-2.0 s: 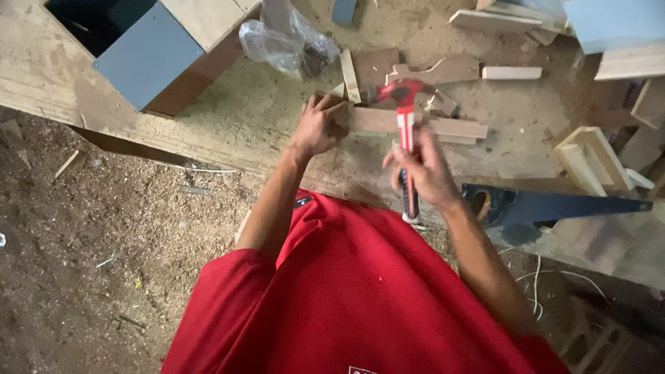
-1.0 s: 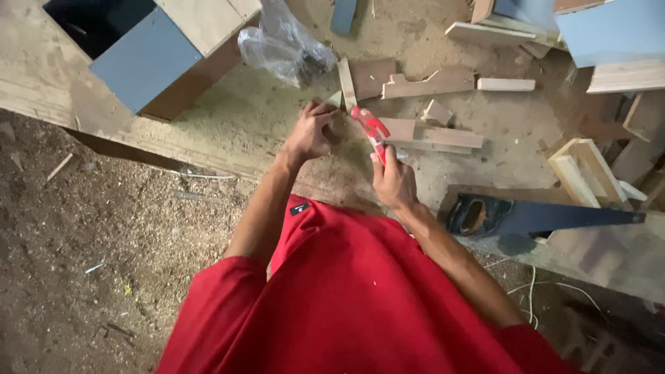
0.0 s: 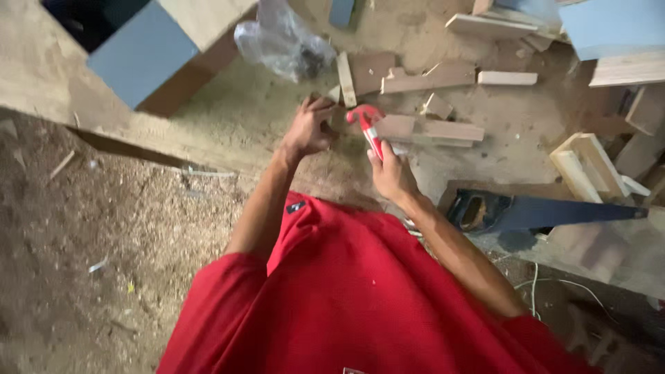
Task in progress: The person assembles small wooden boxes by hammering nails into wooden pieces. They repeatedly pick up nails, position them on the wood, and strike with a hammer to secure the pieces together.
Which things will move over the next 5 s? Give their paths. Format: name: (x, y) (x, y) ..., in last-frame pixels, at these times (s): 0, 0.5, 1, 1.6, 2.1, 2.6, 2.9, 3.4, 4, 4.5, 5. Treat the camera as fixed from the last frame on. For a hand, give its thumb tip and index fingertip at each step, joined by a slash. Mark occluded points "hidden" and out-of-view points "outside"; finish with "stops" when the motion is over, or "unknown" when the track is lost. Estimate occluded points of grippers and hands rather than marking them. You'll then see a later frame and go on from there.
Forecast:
red claw hammer: (375, 143) (371, 140) (381, 141) (375, 137) (373, 143) (382, 137) (375, 149) (378, 142) (402, 136) (398, 149) (428, 164)
left hand: (331, 137)/(342, 111) (331, 134)/(338, 114) (332, 137)/(339, 112) (336, 139)/(342, 114) (337, 145)/(340, 124) (334, 137)/(341, 113) (336, 138)/(341, 114) (334, 141)/(340, 117) (335, 138)/(345, 121) (338, 139)/(347, 121) (359, 146)/(354, 106)
right hand: (372, 156)/(376, 154) (370, 154)/(377, 143) (365, 152)/(372, 148) (375, 152)/(381, 147) (373, 156)/(376, 139) (367, 152)/(372, 145) (371, 159)/(379, 152) (371, 155)/(380, 147) (391, 145)/(399, 147) (390, 153)/(398, 158) (415, 165)/(423, 171)

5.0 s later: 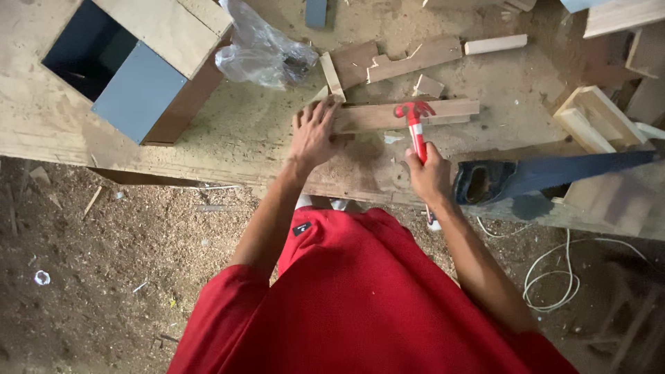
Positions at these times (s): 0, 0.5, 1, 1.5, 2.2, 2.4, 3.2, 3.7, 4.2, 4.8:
red claw hammer: (420, 148) (439, 169) (427, 172) (435, 175) (417, 180) (411, 162) stops
clear plastic bag of nails: (262, 54) (262, 54) (262, 54) (262, 54) (289, 77) (291, 75) (290, 70) (278, 62) (303, 24) (303, 24)
long wooden strip assembly: (395, 115) (396, 115) (387, 124) (386, 122) (380, 104) stops
small metal nail: hidden hidden hidden hidden hidden hidden hidden (330, 48) (347, 77) (359, 89)
left hand: (349, 140)/(337, 102) (335, 134)/(326, 105) (370, 137)/(365, 107) (366, 141)/(362, 111) (299, 89)/(297, 82) (308, 88)/(307, 66) (273, 91)/(266, 81) (293, 80)/(288, 60) (342, 77)/(348, 68) (350, 81)/(355, 83)
right hand: (407, 150)/(418, 155) (426, 172)/(434, 179) (415, 175)/(423, 183) (420, 180)/(430, 188) (410, 180)/(415, 170) (382, 128)/(384, 125) (332, 53)/(327, 50) (332, 52)/(328, 57) (356, 81)/(352, 74) (371, 83)/(373, 67)

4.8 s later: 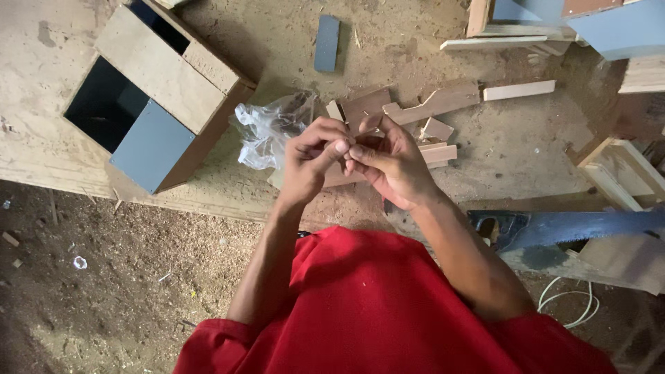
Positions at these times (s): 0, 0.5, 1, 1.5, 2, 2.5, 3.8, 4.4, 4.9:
red claw hammer: (412, 207) (412, 207) (422, 200) (424, 195) (424, 173) (416, 182) (404, 187) (404, 185) (399, 184)
left hand: (339, 143)/(345, 143) (338, 138)/(345, 141) (366, 160)/(365, 156) (361, 153)/(363, 148) (360, 155)/(363, 148) (358, 160)/(363, 147) (360, 155)/(363, 150) (365, 156)/(362, 140) (365, 161)/(363, 137)
right hand: (358, 149)/(361, 131) (397, 144)/(389, 146) (404, 202)/(416, 187) (417, 193)/(421, 196) (417, 185)/(419, 189) (411, 191)/(419, 193) (401, 197)/(411, 195) (400, 196)/(409, 196) (398, 201)/(406, 200)

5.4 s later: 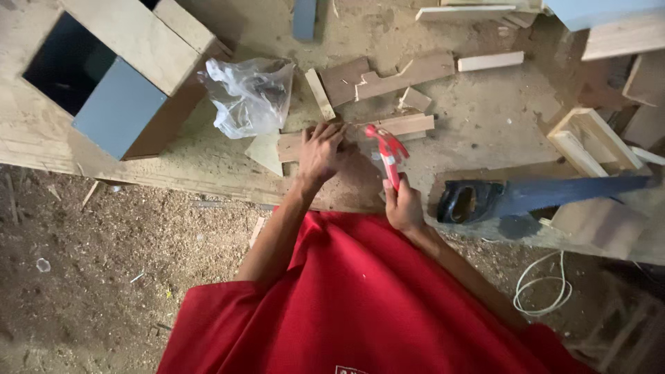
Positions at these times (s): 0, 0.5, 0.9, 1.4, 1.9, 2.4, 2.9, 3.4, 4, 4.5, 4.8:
red claw hammer: (393, 173) (389, 173) (383, 176) (396, 168) (386, 173) (406, 169) (391, 169) (389, 166) (397, 178) (386, 174) (387, 186)
left hand: (353, 151)/(346, 124) (353, 149)/(348, 125) (342, 150)/(347, 126) (351, 150)/(346, 123) (342, 151)/(347, 119) (349, 144)/(350, 131) (348, 140)/(340, 123) (343, 152)/(343, 122) (347, 149)/(342, 128) (343, 151)/(339, 113) (340, 143)/(339, 109)
right hand: (384, 183)/(389, 184) (382, 182)/(389, 179) (385, 185)/(393, 179) (391, 179)/(392, 175) (386, 180)/(395, 175) (397, 179)/(405, 181) (385, 178)/(394, 178) (385, 173)/(393, 171) (387, 178)/(393, 170) (386, 175)/(395, 168) (380, 182)/(386, 178)

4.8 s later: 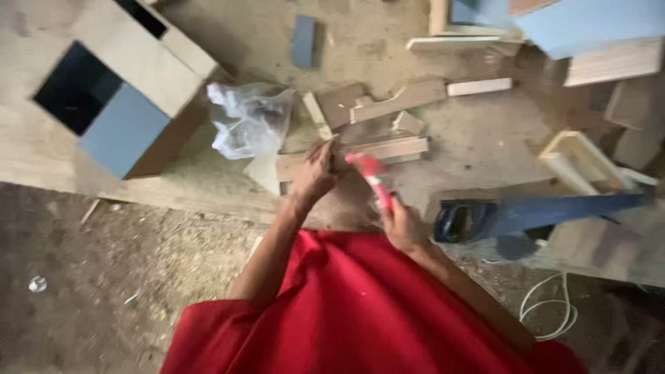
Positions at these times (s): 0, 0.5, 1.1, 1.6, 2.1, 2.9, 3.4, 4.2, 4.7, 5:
red claw hammer: (382, 194) (383, 163) (389, 168) (390, 167) (388, 172) (387, 167) (382, 164) (399, 171) (393, 175) (395, 177)
left hand: (336, 153)/(334, 121) (345, 165)/(338, 129) (347, 155)/(341, 140) (349, 165)/(342, 137) (349, 165)/(337, 136) (348, 167)/(341, 147) (354, 170)/(338, 137) (348, 170)/(350, 147) (347, 168)/(344, 141) (254, 120)/(240, 114)
right hand: (375, 191)/(381, 187) (378, 175)/(386, 178) (384, 179)/(394, 185) (388, 181)/(398, 186) (391, 182)/(394, 189) (384, 183)/(394, 185) (383, 179)/(383, 185) (389, 181)/(401, 179) stops

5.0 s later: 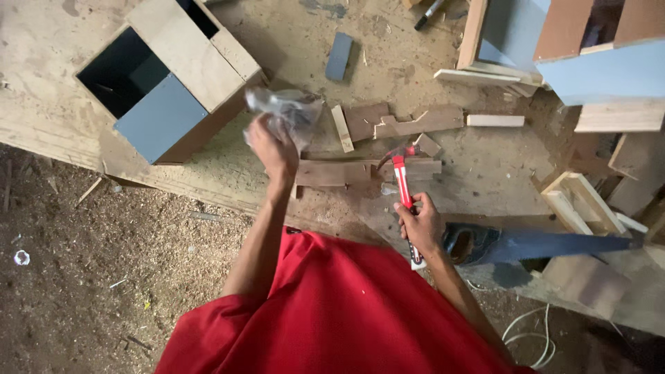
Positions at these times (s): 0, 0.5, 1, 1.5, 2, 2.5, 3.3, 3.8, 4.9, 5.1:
red claw hammer: (405, 197) (404, 198) (397, 194) (392, 188) (392, 192) (396, 196) (403, 202) (419, 208) (391, 202) (392, 200)
clear plastic bag of nails: (284, 116) (299, 117) (295, 122) stops
small metal nail: hidden hidden hidden hidden (280, 138) (345, 180) hidden hidden hidden hidden
left hand: (281, 122)/(270, 114) (316, 121)/(310, 120) (300, 123)/(302, 118) (298, 139)/(294, 122) (281, 139)/(276, 137) (344, 181)/(341, 170) (361, 177)/(366, 165) stops
right hand: (397, 205)/(407, 204) (397, 205)/(407, 205) (390, 202)/(399, 202) (384, 197)/(394, 197) (384, 198)/(394, 198) (389, 201)/(399, 201) (393, 209)/(401, 208) (409, 221)/(412, 230) (385, 209)/(392, 207) (388, 206)/(394, 204)

